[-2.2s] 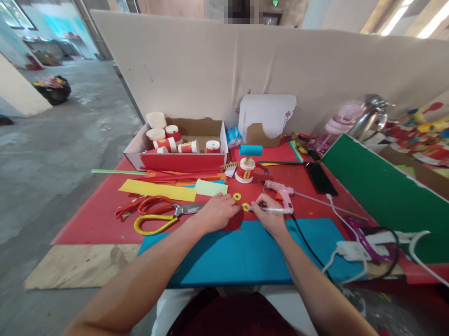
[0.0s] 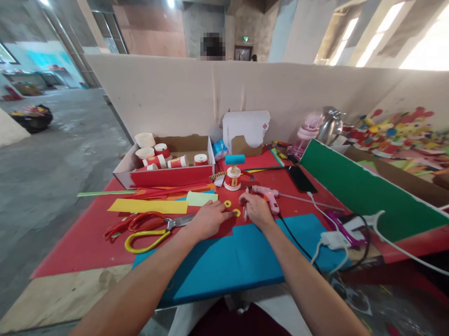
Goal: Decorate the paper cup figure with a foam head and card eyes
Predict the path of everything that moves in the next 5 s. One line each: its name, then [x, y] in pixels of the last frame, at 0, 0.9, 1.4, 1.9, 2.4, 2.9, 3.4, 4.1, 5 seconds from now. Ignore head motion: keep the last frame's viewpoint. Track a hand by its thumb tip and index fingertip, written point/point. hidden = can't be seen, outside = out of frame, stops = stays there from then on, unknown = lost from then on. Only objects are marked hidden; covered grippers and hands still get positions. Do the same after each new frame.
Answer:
pink hot glue gun: [269, 194] [269, 194] [269, 194] [269, 194] [269, 194] [270, 195] [277, 184] [263, 184] [256, 187]
clear pen: [246, 207] [242, 198] hidden hidden hidden [250, 208] stops
yellow card eye: [227, 203] [227, 203] [228, 204] [233, 196] [234, 196] [233, 196] [233, 195] [227, 191] [229, 195]
left hand: [222, 217]/[234, 213] [218, 203]/[223, 205] [220, 202]/[225, 205] [231, 199]/[229, 197] [232, 197]/[230, 198] [229, 199]/[232, 198] [228, 199]/[233, 197] [222, 193]/[226, 193] [225, 195]/[226, 196]
right hand: [247, 204]/[239, 205] [243, 202]/[240, 199] [243, 197]/[238, 198] [235, 194]/[236, 196] [237, 196]/[236, 198] [273, 202]/[279, 205] [280, 190]/[276, 195] [263, 194]/[265, 200] [259, 197]/[260, 200]

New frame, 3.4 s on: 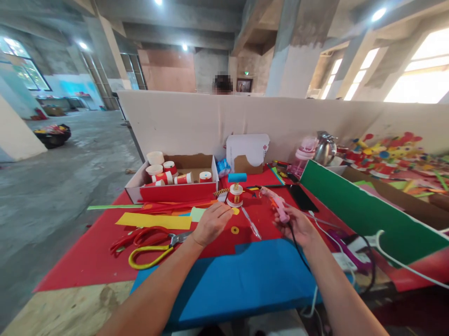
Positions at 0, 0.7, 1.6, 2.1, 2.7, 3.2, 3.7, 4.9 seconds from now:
pink hot glue gun: [278, 202] [264, 201] [258, 204] stops
right hand: [281, 207]/[277, 213] [264, 210]/[266, 217] [260, 213]/[261, 217] stops

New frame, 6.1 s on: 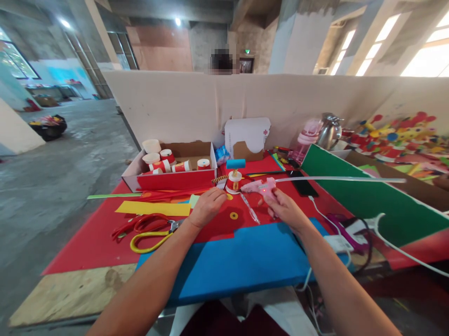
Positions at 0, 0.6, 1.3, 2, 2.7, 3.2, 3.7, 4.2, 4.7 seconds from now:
pink hot glue gun: [263, 188] [269, 189] [272, 197] stops
yellow card eye: [229, 197] [229, 197] [232, 162] [241, 163] stops
yellow card eye: [234, 216] [234, 216] [234, 216] [234, 216] [234, 216] [234, 216] [234, 216] [234, 216] [232, 198]
left hand: [225, 198]/[227, 200] [224, 196]/[227, 199] [230, 163]/[228, 165] [238, 165]/[236, 167] [238, 165]/[237, 168] [237, 163]/[234, 166] [221, 190]/[223, 191] [232, 214]/[235, 213] [229, 198]/[230, 202]
right hand: [263, 195]/[263, 197] [269, 192]/[269, 195] [247, 160]/[246, 162] [243, 163]/[242, 166] [243, 164]/[243, 165] [241, 169]/[239, 166] [255, 185]/[252, 181] [248, 190]/[243, 189] [240, 190]/[237, 191]

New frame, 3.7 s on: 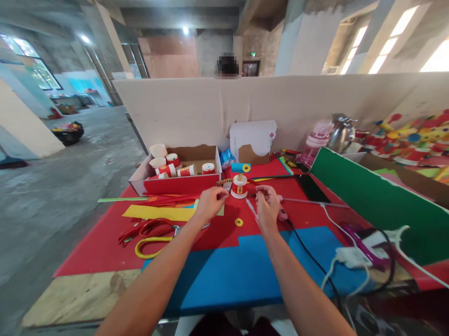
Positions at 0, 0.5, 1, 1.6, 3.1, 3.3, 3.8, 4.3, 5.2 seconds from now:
pink hot glue gun: [281, 207] [281, 207] [281, 207] [271, 200] [265, 196] [263, 196] [261, 196] [260, 196] [266, 197]
yellow card eye: [239, 222] [239, 223] [237, 205] [234, 203] stops
left hand: [225, 196]/[227, 197] [237, 220]/[240, 220] [233, 204]/[234, 209] [230, 201]/[233, 203] [229, 201]/[231, 205] [230, 202]/[232, 206] [230, 203]/[232, 206] [230, 203]/[232, 206] [228, 200]/[231, 203]
right hand: [260, 191]/[258, 187] [253, 197]/[248, 196] [245, 197]/[242, 197] [274, 206]/[279, 208] [266, 202]/[269, 208] [264, 203]/[266, 206] [261, 202]/[261, 205] [262, 202]/[261, 203] [264, 202]/[268, 209]

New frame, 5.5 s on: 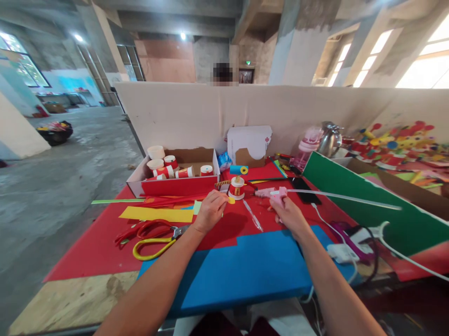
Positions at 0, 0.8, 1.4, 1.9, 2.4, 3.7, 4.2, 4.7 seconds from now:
pink hot glue gun: [276, 194] [276, 200] [279, 205] stops
yellow card eye: [232, 201] [232, 202] [227, 184] [229, 167] [234, 170] stops
left hand: [227, 200]/[231, 203] [227, 202]/[231, 205] [223, 184]/[224, 186] [226, 164]/[228, 166] [231, 171]/[230, 173] [231, 173]/[229, 176] [230, 172]/[228, 175] [228, 170]/[226, 171]
right hand: [270, 200]/[272, 202] [276, 203]/[280, 208] [260, 170]/[257, 174] [242, 175]/[242, 170] [239, 176]/[240, 170] stops

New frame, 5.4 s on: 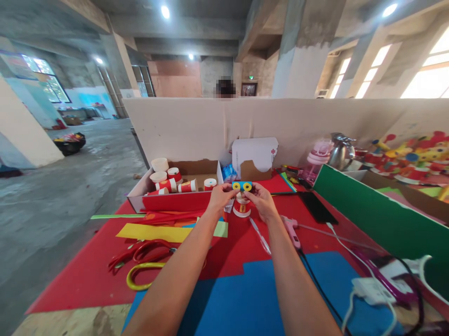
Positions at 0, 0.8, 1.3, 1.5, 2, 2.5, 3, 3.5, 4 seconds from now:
left hand: [242, 189]/[237, 191] [244, 191]/[238, 194] [244, 192]/[235, 197] [244, 192]/[238, 194] [244, 186]/[240, 189] [244, 186]/[239, 188] [243, 185]/[237, 188] [218, 190]/[219, 197] [221, 208]/[220, 218]
right hand: [244, 192]/[245, 187] [245, 191]/[247, 188] [245, 192]/[246, 191] [245, 193]/[246, 189] [249, 185]/[248, 191] [248, 185]/[247, 191] [258, 182]/[254, 188] [274, 192]/[269, 193] [265, 206]/[261, 209]

